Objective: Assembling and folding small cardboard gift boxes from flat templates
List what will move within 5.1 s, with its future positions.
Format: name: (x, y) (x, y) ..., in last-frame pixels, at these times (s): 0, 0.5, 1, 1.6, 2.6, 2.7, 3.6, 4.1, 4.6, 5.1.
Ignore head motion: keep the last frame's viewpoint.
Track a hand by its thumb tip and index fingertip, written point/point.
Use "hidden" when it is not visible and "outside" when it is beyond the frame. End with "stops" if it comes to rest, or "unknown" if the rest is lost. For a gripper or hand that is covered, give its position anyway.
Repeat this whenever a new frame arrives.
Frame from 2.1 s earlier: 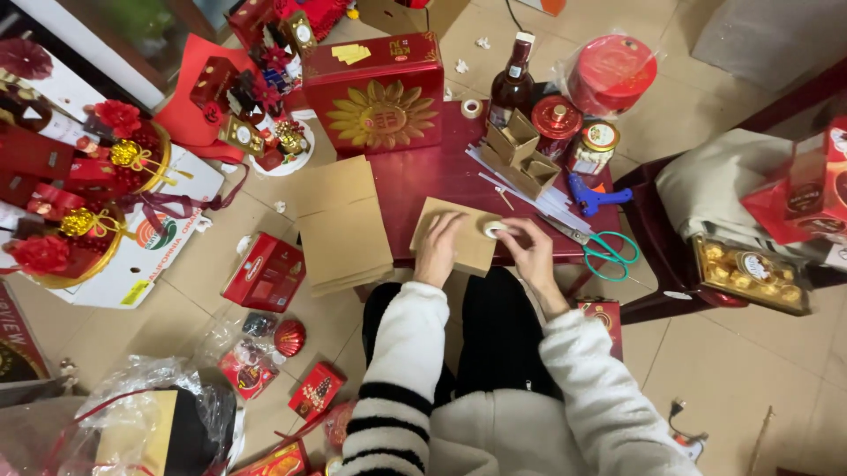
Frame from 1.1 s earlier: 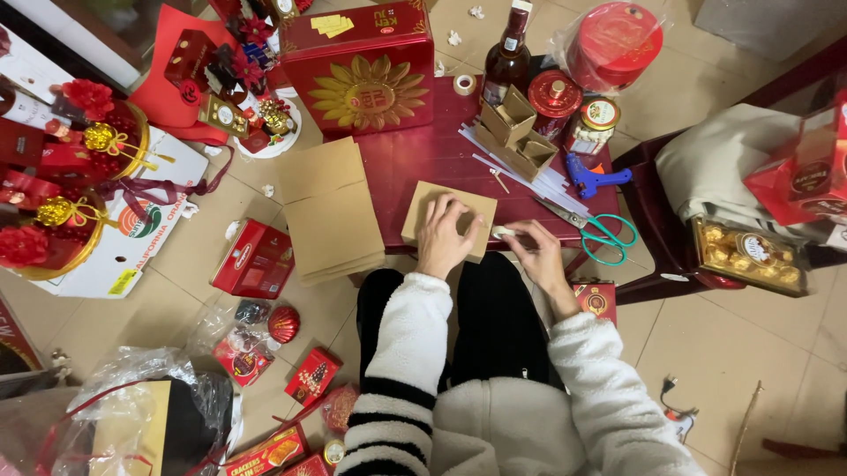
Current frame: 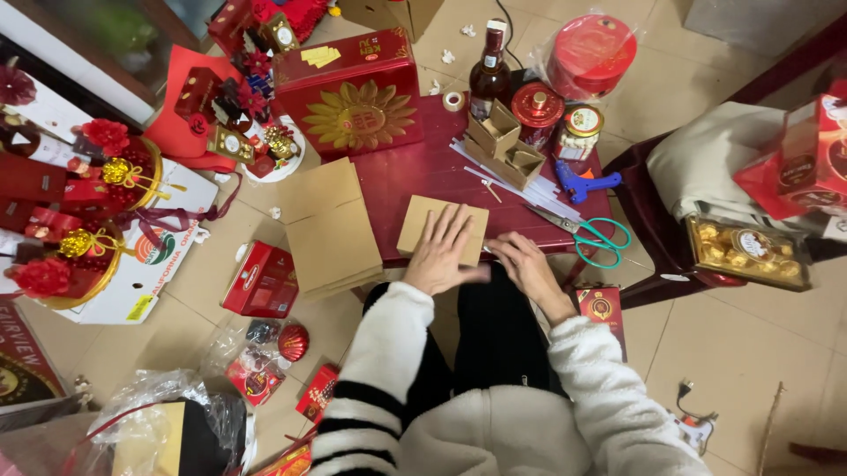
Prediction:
small brown cardboard box: (443, 230) (442, 228) (438, 224) (457, 230) (463, 237) (465, 238) (458, 236) (453, 234) (454, 230) (475, 218)
small roll of clear tape: (491, 246) (491, 242) (476, 240) (454, 222) (453, 228) (454, 231) (498, 262) (493, 263) (499, 250) (500, 233)
left hand: (479, 267)/(474, 222) (457, 262)/(473, 220) (456, 256)/(447, 204) (434, 226)/(396, 211) (453, 237)/(447, 197) (460, 247)/(444, 197) (460, 256)/(443, 204) (465, 265)/(460, 222) (469, 264)/(470, 232) (468, 242)/(434, 216)
right hand: (495, 252)/(487, 247) (492, 250)/(490, 241) (477, 241)/(477, 236) (451, 229)/(442, 214) (454, 236)/(450, 219) (454, 236)/(450, 222) (497, 267)/(495, 263) (491, 267)/(487, 260) (502, 259)/(498, 242) (504, 243)/(500, 227)

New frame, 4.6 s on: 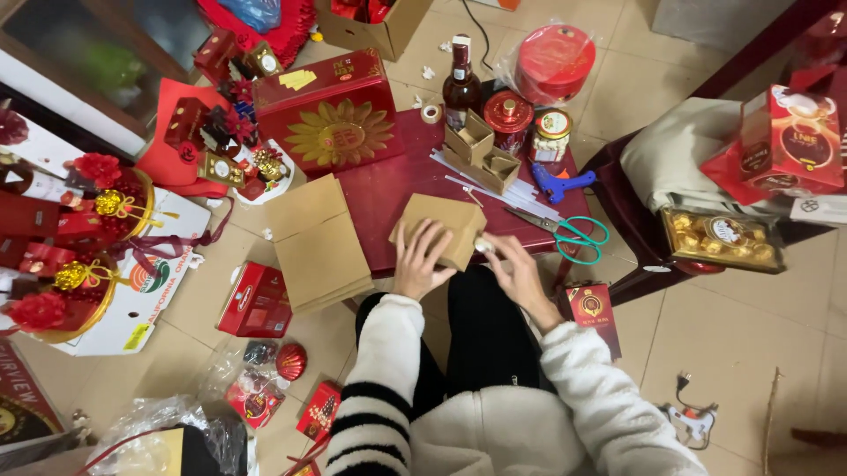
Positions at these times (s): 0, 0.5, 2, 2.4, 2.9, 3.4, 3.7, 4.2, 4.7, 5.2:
small brown cardboard box: (438, 230) (455, 216) (435, 235) (437, 239) (444, 245) (446, 245) (445, 244) (456, 243) (487, 237) (536, 241)
small roll of clear tape: (482, 245) (478, 227) (456, 226) (458, 231) hidden hidden hidden hidden (519, 241) (572, 249)
left hand: (457, 262)/(453, 231) (453, 241)/(418, 219) (414, 234)/(396, 218) (419, 244)/(400, 219) (433, 283)/(425, 206) (436, 281)/(426, 206) (438, 282)/(430, 207) (489, 282)/(485, 210) (503, 282)/(485, 223) (538, 290)/(537, 217)
right hand: (486, 253)/(480, 237) (483, 236)/(477, 221) (455, 228)/(450, 218) (457, 235)/(451, 228) (459, 244)/(453, 238) (498, 257)/(487, 251) (494, 259)/(483, 253) (507, 253)/(495, 241) (518, 245)/(510, 232) (570, 255)/(566, 237)

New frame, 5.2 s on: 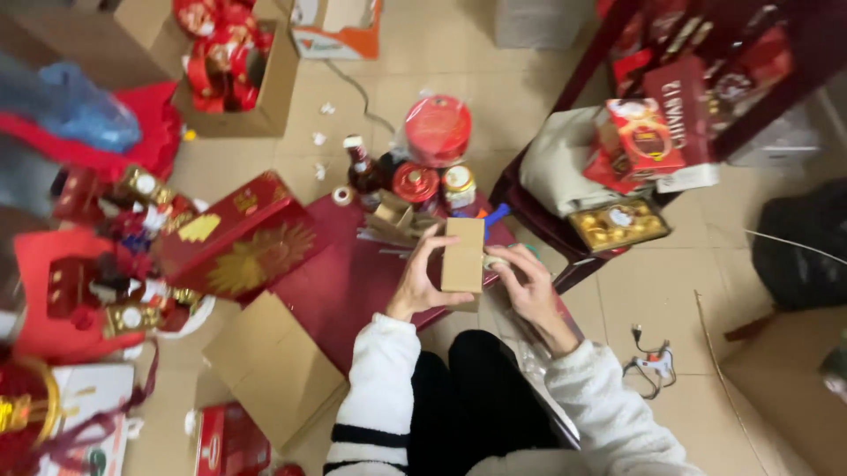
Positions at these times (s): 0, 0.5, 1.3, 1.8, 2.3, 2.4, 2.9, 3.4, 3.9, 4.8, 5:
small brown cardboard box: (462, 260) (485, 256) (439, 298) (430, 290) (429, 298) (431, 300) (434, 302) (434, 305) (436, 306) (422, 307) (422, 307)
small roll of clear tape: (492, 262) (518, 261) (442, 275) (426, 279) (420, 285) (421, 285) (425, 285) (425, 288) (430, 282) (360, 329) (367, 338)
scissors with teal handles: (487, 248) (487, 248) (487, 248) (487, 248) (487, 248) (489, 254) (497, 272) (467, 275) (470, 274) (396, 262) (358, 267)
left hand: (473, 303)/(458, 240) (486, 292)/(483, 224) (421, 279)/(415, 262) (417, 285)/(421, 280) (430, 285)/(421, 288) (426, 285)/(421, 290) (435, 288)/(429, 296) (435, 289)/(428, 298) (439, 292)/(430, 300) (368, 330)/(374, 339) (375, 335)/(382, 344)
right hand: (492, 267)/(486, 252) (518, 263)/(516, 246) (437, 279)/(437, 260) (417, 291)/(426, 269) (509, 264)/(502, 242) (522, 267)/(516, 246) (515, 293)/(526, 270) (489, 294)/(497, 269) (485, 296)/(493, 271) (408, 275)/(409, 253) (368, 278)/(370, 261)

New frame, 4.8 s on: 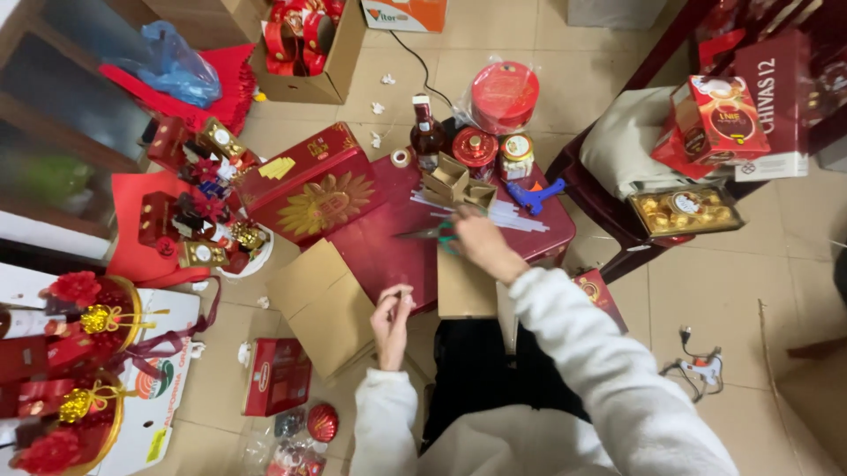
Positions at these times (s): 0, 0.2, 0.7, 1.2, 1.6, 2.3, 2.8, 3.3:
small brown cardboard box: (466, 280) (466, 280) (478, 287) (558, 218) (561, 209) (569, 202) stops
small roll of clear tape: (401, 296) (408, 305) (441, 301) (486, 286) (470, 295) (470, 283) (479, 280) (515, 273)
scissors with teal handles: (439, 233) (401, 235) (416, 238) stops
left hand: (409, 297)/(414, 306) (416, 303)/(422, 311) (444, 302)/(451, 313) (489, 288)/(494, 299) (475, 293)/(480, 304) (486, 294)/(478, 297) (495, 298)/(476, 281) (392, 291)/(334, 283)
right hand: (451, 245)/(453, 222) (411, 246)/(413, 228) (502, 282)/(518, 265) (573, 234)/(587, 220) (561, 232)/(583, 229) (469, 283)/(465, 268) (491, 263)/(489, 258) (522, 262)/(519, 255)

